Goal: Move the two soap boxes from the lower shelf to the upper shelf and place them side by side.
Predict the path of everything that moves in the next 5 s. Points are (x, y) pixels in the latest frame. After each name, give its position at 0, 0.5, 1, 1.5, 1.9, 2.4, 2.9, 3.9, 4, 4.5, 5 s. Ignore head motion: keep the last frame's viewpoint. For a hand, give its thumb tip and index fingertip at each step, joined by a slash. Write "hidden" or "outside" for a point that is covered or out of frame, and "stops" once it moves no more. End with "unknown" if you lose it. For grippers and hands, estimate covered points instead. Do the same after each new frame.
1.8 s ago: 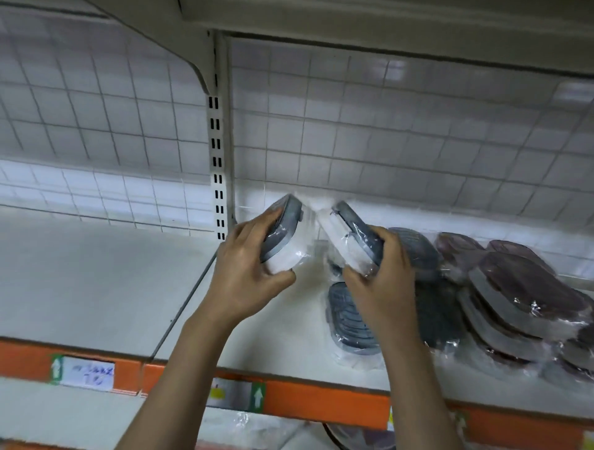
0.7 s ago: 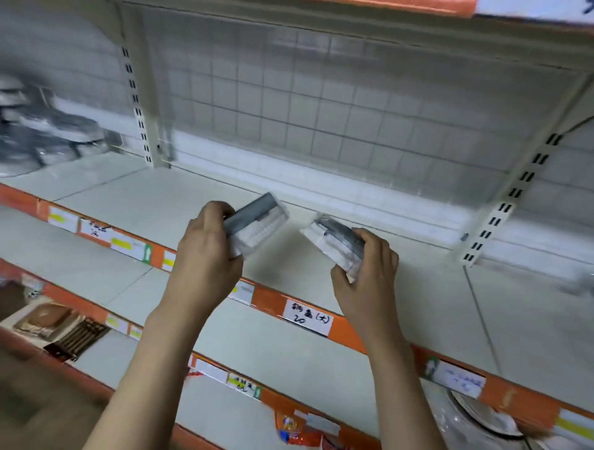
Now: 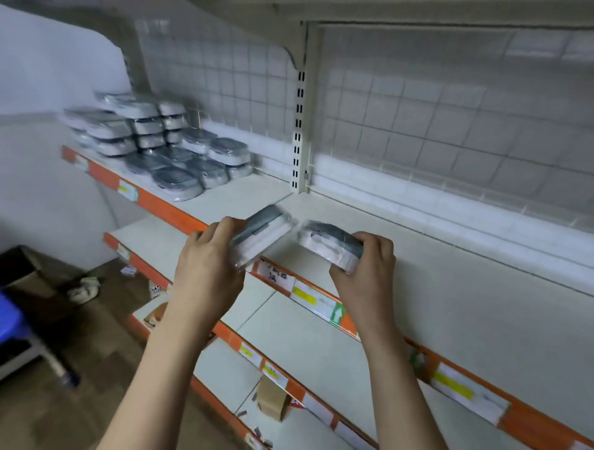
gray-lidded white soap box: (262, 236) (138, 183) (117, 160) (145, 138) (166, 144) (172, 145) stops
gray-lidded white soap box: (330, 245) (207, 187) (172, 162) (181, 145) (188, 153) (203, 160) stops
left hand: (232, 266)/(240, 227) (87, 210)/(104, 166) (89, 172)/(87, 142) (119, 147)/(123, 121) (142, 143)/(155, 126) (159, 152)/(168, 132) (161, 149)/(170, 131) (166, 144)/(176, 126) (167, 146)/(179, 127) (217, 205)/(232, 191) (243, 230)/(256, 220)
right hand: (339, 267)/(348, 237) (211, 205)/(217, 178) (153, 171)/(170, 146) (163, 151)/(178, 127) (176, 160)/(178, 131) (176, 165)/(189, 149) (183, 164)/(191, 149) (176, 157)/(192, 146) (177, 157)/(192, 146) (224, 211)/(240, 200) (250, 239)/(264, 229)

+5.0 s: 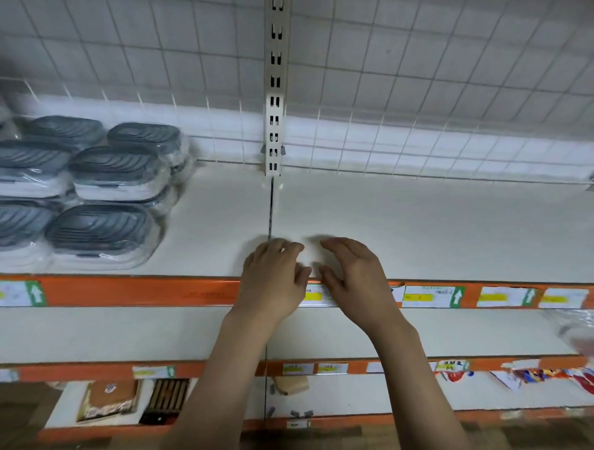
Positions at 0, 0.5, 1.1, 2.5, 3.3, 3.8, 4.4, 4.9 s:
left hand: (305, 261)/(302, 239) (379, 257)/(357, 238) (533, 278)/(484, 260) outside outside outside outside outside
right hand: (325, 268)/(323, 246) (441, 261)/(428, 244) (578, 274)/(556, 260) outside outside outside outside outside

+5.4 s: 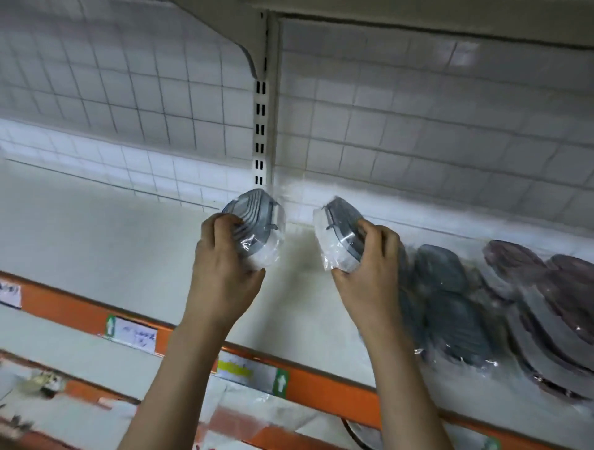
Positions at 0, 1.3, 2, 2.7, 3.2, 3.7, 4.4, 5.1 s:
gray-lidded white soap box: (255, 228) outside outside outside outside outside outside outside
gray-lidded white soap box: (341, 234) outside outside outside outside outside outside outside
left hand: (253, 268)/(239, 224) outside outside outside outside outside outside outside
right hand: (334, 265)/(355, 221) outside outside outside outside outside outside outside

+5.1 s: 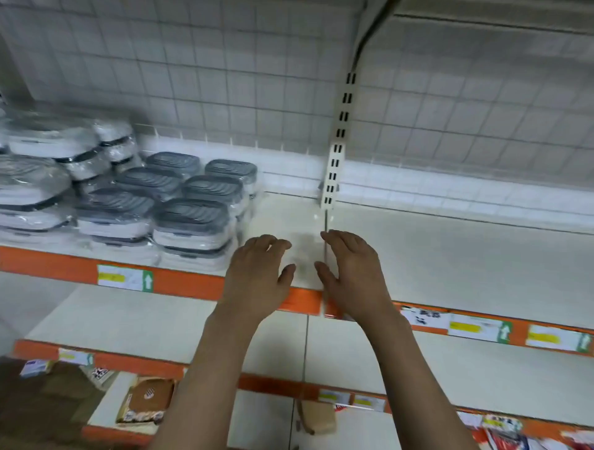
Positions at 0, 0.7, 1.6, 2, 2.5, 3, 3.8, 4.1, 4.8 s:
left hand: (292, 263)/(288, 243) (389, 292)/(382, 279) outside outside outside outside outside outside outside
right hand: (317, 264)/(323, 239) (431, 300)/(427, 277) outside outside outside outside outside outside outside

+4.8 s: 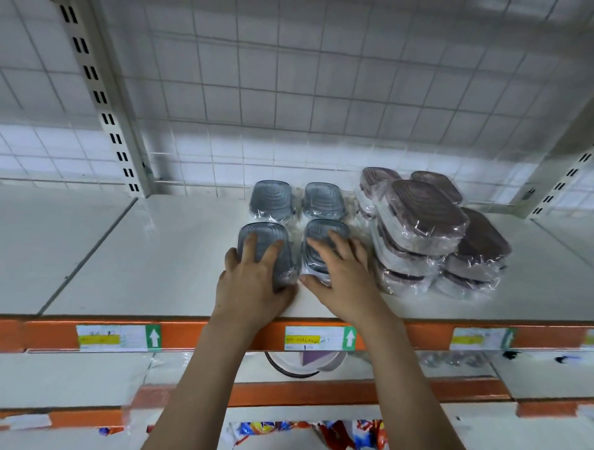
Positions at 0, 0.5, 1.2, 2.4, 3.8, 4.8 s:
gray-lidded white soap box: (266, 252) (209, 229) outside outside hidden outside
gray-lidded white soap box: (326, 249) (301, 226) (40, 214) outside outside outside
left hand: (296, 283)/(280, 233) (243, 253)/(239, 228) outside outside unknown
right hand: (302, 274)/(307, 234) (288, 242)/(292, 228) (44, 247)/(38, 176) outside outside outside

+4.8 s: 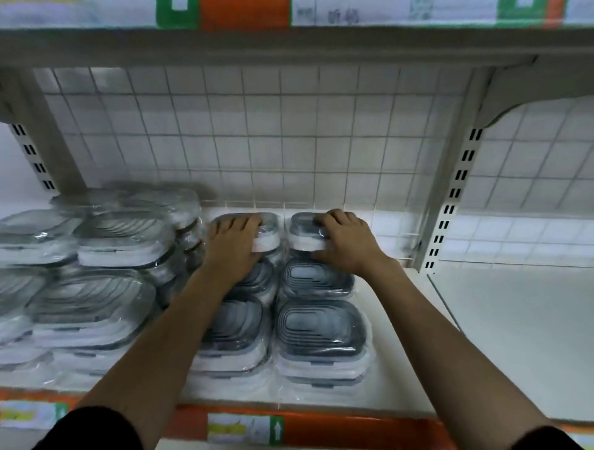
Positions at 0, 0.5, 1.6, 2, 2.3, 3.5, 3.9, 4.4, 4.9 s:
left hand: (262, 250)/(259, 217) (258, 239)/(261, 214) (528, 356)/(509, 327) (546, 398)/(516, 364) (566, 395)/(533, 362) outside outside outside outside
right hand: (312, 251)/(316, 219) (310, 238)/(315, 220) (557, 358)/(538, 329) outside/(593, 372) outside outside outside outside outside

